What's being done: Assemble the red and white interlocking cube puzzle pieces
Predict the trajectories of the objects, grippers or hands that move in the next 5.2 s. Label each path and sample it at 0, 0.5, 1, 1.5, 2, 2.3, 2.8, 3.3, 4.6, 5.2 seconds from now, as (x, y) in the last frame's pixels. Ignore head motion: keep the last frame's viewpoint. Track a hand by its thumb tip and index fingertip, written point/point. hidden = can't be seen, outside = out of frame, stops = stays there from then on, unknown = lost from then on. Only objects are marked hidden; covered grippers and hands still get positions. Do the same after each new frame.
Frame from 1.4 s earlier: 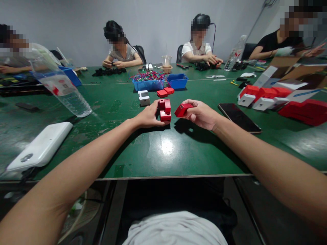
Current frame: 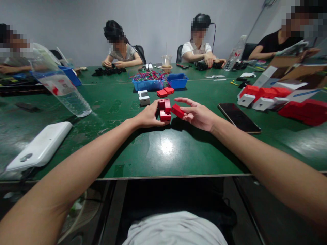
small red puzzle piece: (178, 112) (180, 108) (180, 108) (184, 107) (183, 111) (183, 109) (178, 113) (174, 118) (179, 109) (181, 108)
right hand: (179, 110)/(176, 100) (182, 106)/(178, 101) (179, 104)/(180, 103) (186, 99)/(184, 103) (177, 109)/(180, 104) (175, 117)/(178, 108) (174, 112)/(180, 103) (173, 116)/(174, 107) (176, 117)/(179, 105) (176, 116)/(180, 105)

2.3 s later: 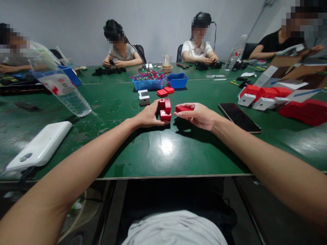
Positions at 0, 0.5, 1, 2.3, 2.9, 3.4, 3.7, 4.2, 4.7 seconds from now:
small red puzzle piece: (183, 109) (178, 112) (174, 118) (179, 108) (182, 108) (182, 107) (182, 106) (181, 109) (179, 111)
right hand: (176, 117)/(178, 108) (174, 112)/(180, 103) (174, 116)/(174, 106) (176, 117)/(180, 105) (176, 116)/(181, 105) (175, 116)/(180, 103) (173, 112)/(179, 105) (178, 100)/(178, 105) (177, 110)/(176, 109)

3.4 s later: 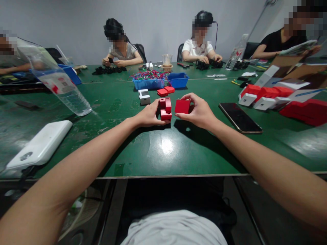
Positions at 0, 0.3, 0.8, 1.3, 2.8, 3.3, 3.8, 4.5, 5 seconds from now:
right hand: (175, 115)/(181, 103) (174, 111)/(180, 104) (179, 100)/(178, 105) (178, 109)/(177, 108) (179, 109)/(180, 106) (178, 108)/(180, 104) (176, 113)/(185, 108) (178, 99)/(178, 106) (177, 107)/(178, 98)

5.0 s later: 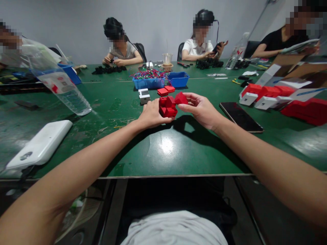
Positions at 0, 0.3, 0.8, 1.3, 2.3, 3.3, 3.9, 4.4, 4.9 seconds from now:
red notched puzzle block: (168, 108) (169, 110) (170, 113) (171, 113) (173, 114) (174, 115) stops
small red puzzle piece: (181, 99) (175, 108) (176, 106) stops
right hand: (178, 106)/(179, 97) (173, 120)/(170, 100) (173, 117)/(170, 98) (176, 117)/(170, 101) (176, 118)/(172, 102) (176, 117)/(174, 104) (178, 118)/(177, 105) (177, 118)/(176, 106) (175, 116)/(173, 102)

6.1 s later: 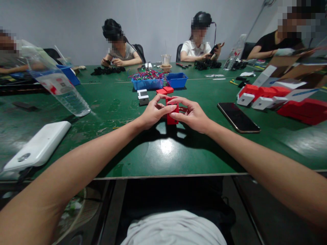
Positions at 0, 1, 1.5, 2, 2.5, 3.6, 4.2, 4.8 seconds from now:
left hand: (177, 108)/(171, 100) (174, 103)/(171, 103) (175, 107)/(174, 106) (177, 112)/(173, 102) (177, 111)/(173, 103) (177, 109)/(173, 104) (176, 105)/(171, 109) (177, 108)/(173, 108)
right hand: (170, 116)/(168, 106) (169, 127)/(167, 103) (169, 126)/(166, 103) (169, 120)/(165, 109) (169, 119)/(165, 108) (169, 119)/(166, 106) (168, 129)/(166, 103) (168, 127)/(168, 103)

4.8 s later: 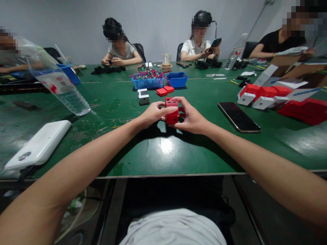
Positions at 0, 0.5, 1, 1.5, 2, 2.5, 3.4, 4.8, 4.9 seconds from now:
small red puzzle piece: (173, 108) (173, 108) (172, 108) (175, 109) (179, 108) (176, 108) (175, 107) (183, 107) (184, 106)
left hand: (178, 108)/(174, 107) (179, 109)/(175, 110) (170, 95)/(170, 108) (171, 96)/(170, 110) (176, 105)/(171, 106) (177, 106)/(173, 107) (177, 107)/(174, 105) (177, 106)/(167, 110) (176, 107)/(167, 111)
right hand: (169, 127)/(169, 103) (169, 127)/(169, 104) (168, 126)/(168, 102) (170, 116)/(171, 103) (173, 112)/(175, 104) (171, 115)/(170, 105) (169, 116)/(168, 106) (174, 112)/(176, 97) (174, 112)/(176, 99)

